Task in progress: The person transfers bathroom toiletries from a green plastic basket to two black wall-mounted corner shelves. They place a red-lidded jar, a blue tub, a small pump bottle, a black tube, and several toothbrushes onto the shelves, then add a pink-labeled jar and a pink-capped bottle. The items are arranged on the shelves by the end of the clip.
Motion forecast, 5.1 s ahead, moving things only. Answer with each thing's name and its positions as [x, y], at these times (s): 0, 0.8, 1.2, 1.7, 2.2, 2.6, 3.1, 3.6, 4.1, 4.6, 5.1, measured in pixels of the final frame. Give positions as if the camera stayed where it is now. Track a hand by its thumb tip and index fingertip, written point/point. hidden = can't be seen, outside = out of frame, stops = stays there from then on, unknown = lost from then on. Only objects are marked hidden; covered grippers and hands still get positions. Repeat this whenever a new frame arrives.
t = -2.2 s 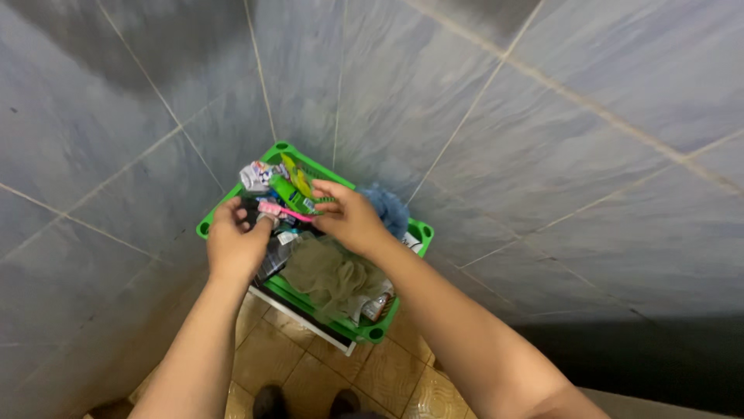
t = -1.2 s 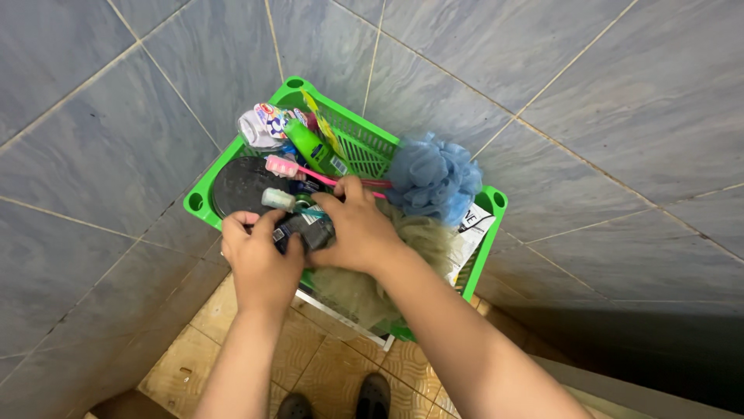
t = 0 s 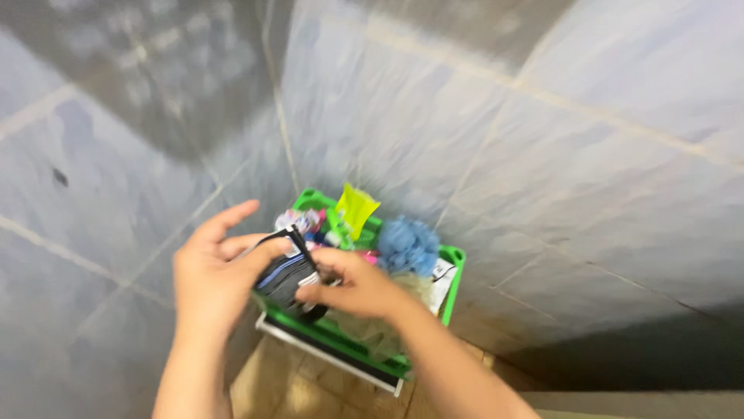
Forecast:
black Garnier face wash tube: [285, 275] outside hidden outside hidden outside outside outside outside outside outside
left hand: [271, 245]/[250, 211] outside unknown
right hand: [300, 300]/[286, 273] outside unknown

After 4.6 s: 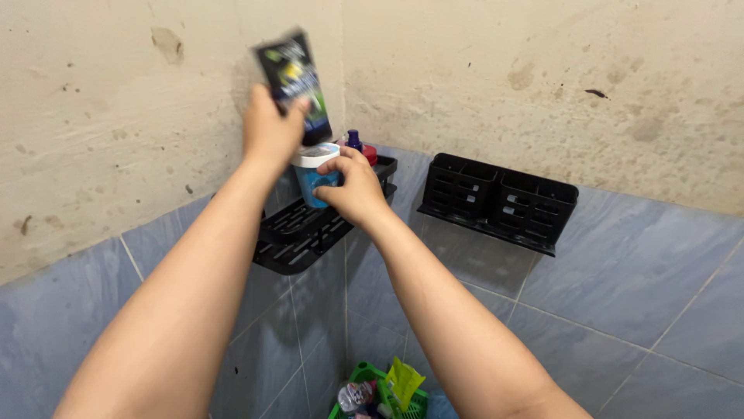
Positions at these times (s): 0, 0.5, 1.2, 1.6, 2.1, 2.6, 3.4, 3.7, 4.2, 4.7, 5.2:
black Garnier face wash tube: [296, 88] [276, 163] [275, 160] [272, 180] hidden hidden hidden hidden hidden hidden hidden
teal toothbrush with head cap: hidden hidden hidden hidden outside outside outside outside outside [386, 402] [388, 418]
left hand: [311, 87]/[280, 80] [282, 175]/[257, 159] [289, 188]/[252, 167] [251, 157]/[247, 169] outside outside outside outside outside [349, 417]/[354, 394] outside/[332, 407]
right hand: [317, 194]/[323, 173] [335, 173]/[328, 144] [313, 175]/[305, 178] [368, 237]/[359, 214] outside/[403, 409] outside outside outside outside outside outside

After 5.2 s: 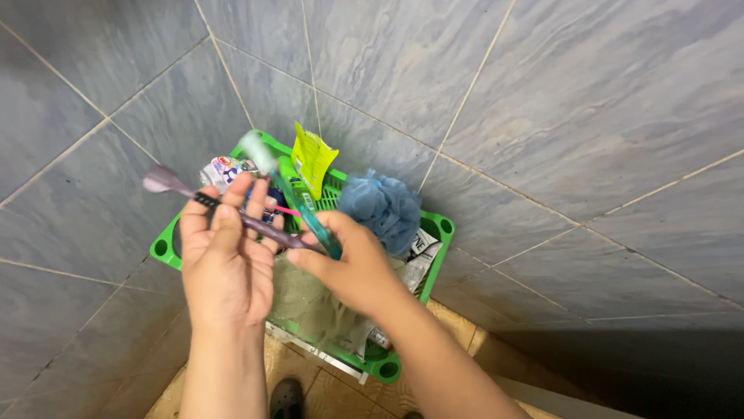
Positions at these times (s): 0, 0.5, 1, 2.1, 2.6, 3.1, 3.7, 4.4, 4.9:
bright pink toothbrush with head cap: [288, 211] [288, 211] [304, 219] [291, 218] [299, 206] [262, 260] [268, 269] [271, 278] [266, 245]
teal toothbrush with head cap: [299, 204] [269, 205] [254, 217] [249, 260] [249, 252] [239, 257] [244, 265] [248, 277] [240, 236]
metallic purple toothbrush: [232, 214] [235, 195] [232, 219] [237, 266] [236, 259] [229, 261] [232, 269] [234, 280] [225, 238]
red toothbrush with striped bristles: hidden hidden hidden hidden hidden hidden hidden [313, 244] [312, 204]
left hand: [223, 206]/[215, 189] [261, 224]/[267, 202] [262, 221]/[260, 206] [253, 253]/[245, 240] [251, 247]/[245, 230] [246, 239]/[247, 229] [255, 253]/[248, 238] [258, 265]/[249, 251] [253, 224]/[242, 205]
right hand: [291, 256]/[300, 232] [279, 257]/[285, 253] [319, 222]/[319, 209] [307, 240]/[294, 216] [310, 214]/[304, 198] [265, 245]/[271, 235] [299, 239]/[318, 206] [308, 258]/[306, 245] [305, 181]/[304, 170]

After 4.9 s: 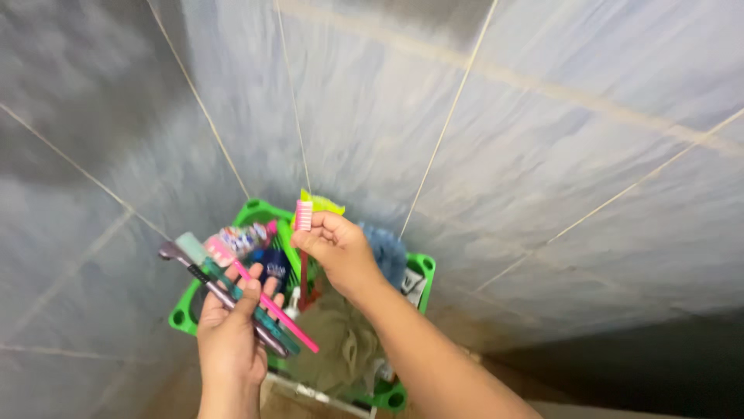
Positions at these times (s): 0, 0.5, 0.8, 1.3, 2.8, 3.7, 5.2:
bright pink toothbrush with head cap: [267, 301] [263, 220] [300, 194] [307, 110] outside outside outside
teal toothbrush with head cap: [241, 296] [214, 191] [234, 154] [270, 92] outside outside outside
metallic purple toothbrush: [226, 299] [195, 188] [216, 157] [259, 98] outside outside outside
red toothbrush with striped bristles: [303, 256] [259, 187] [287, 156] [315, 77] outside outside outside
left hand: [251, 283]/[239, 265] [252, 185]/[231, 156] [273, 151]/[246, 114] [312, 95]/[309, 69] outside outside outside
right hand: [298, 237]/[295, 227] [234, 150]/[236, 144] [245, 102]/[253, 84] [328, 124]/[315, 81] outside outside outside

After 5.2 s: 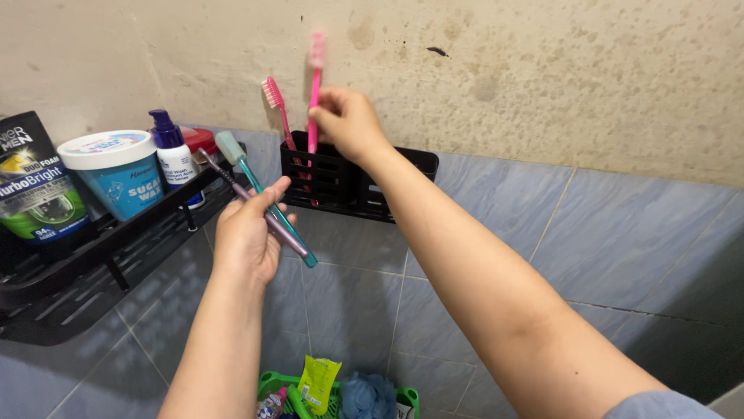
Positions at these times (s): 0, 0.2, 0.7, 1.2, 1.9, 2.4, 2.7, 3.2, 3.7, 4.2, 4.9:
bright pink toothbrush with head cap: [314, 107] [303, 122] [292, 129] stops
teal toothbrush with head cap: [269, 201] [275, 194] [269, 192] [297, 176] [345, 93] [324, 93] [318, 119] [312, 125] stops
metallic purple toothbrush: [255, 203] [256, 197] [245, 193] [271, 181] [289, 202] [286, 198] [282, 199] [281, 181] [314, 172] [339, 80] [327, 122]
left hand: [277, 188]/[270, 186] [279, 187]/[272, 181] [274, 185]/[265, 172] [290, 163]/[291, 151] [283, 191]/[289, 182] [284, 191]/[283, 179] [280, 192]/[277, 180] [285, 184]/[283, 168] [321, 180]/[313, 160] [298, 215]/[282, 194] [284, 250]/[269, 233]
right hand: [308, 104]/[303, 93] [302, 124]/[309, 103] [305, 137]/[308, 126] [305, 187]/[294, 166] [328, 105]/[343, 71] [319, 120]/[320, 80] [321, 139]/[322, 120] [308, 131]/[321, 127] [304, 155]/[308, 152] [327, 72]/[332, 56] [320, 131]/[337, 128]

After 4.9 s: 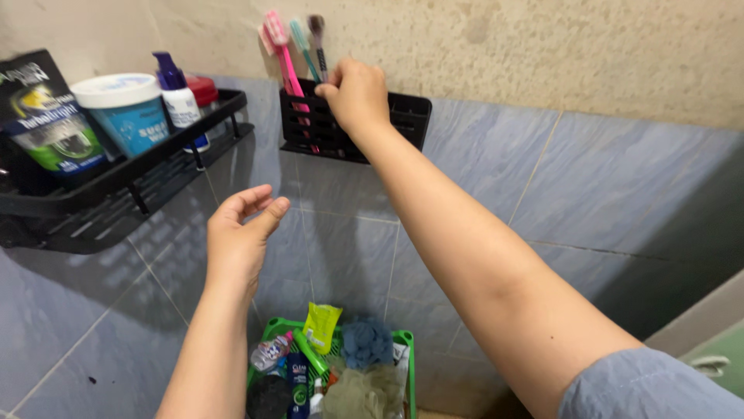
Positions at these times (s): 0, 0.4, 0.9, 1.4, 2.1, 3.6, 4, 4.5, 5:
clear cartoon bottle with pink cap: [271, 353] [271, 353] [271, 353] [271, 353] [271, 353] [255, 361] [259, 383] outside outside
blue bath pouf: [365, 342] [365, 342] [365, 342] [365, 342] [364, 342] [382, 332] stops
olive green bath pouf: [363, 393] [363, 393] [363, 393] [363, 393] [367, 405] [344, 401] stops
left hand: [286, 203]/[271, 188] [310, 238]/[294, 223] [293, 401]/[272, 393] outside/[264, 415] outside/[306, 412] [224, 369]/[219, 373] [218, 364]/[231, 364] outside/[193, 409] outside/[211, 408]
right hand: [317, 86]/[334, 83] [335, 177]/[337, 157] [344, 357]/[342, 305] [351, 386]/[344, 341] [357, 368]/[365, 350] [244, 362]/[229, 347] [284, 377]/[264, 375] [281, 371]/[272, 355] [269, 388]/[265, 368]

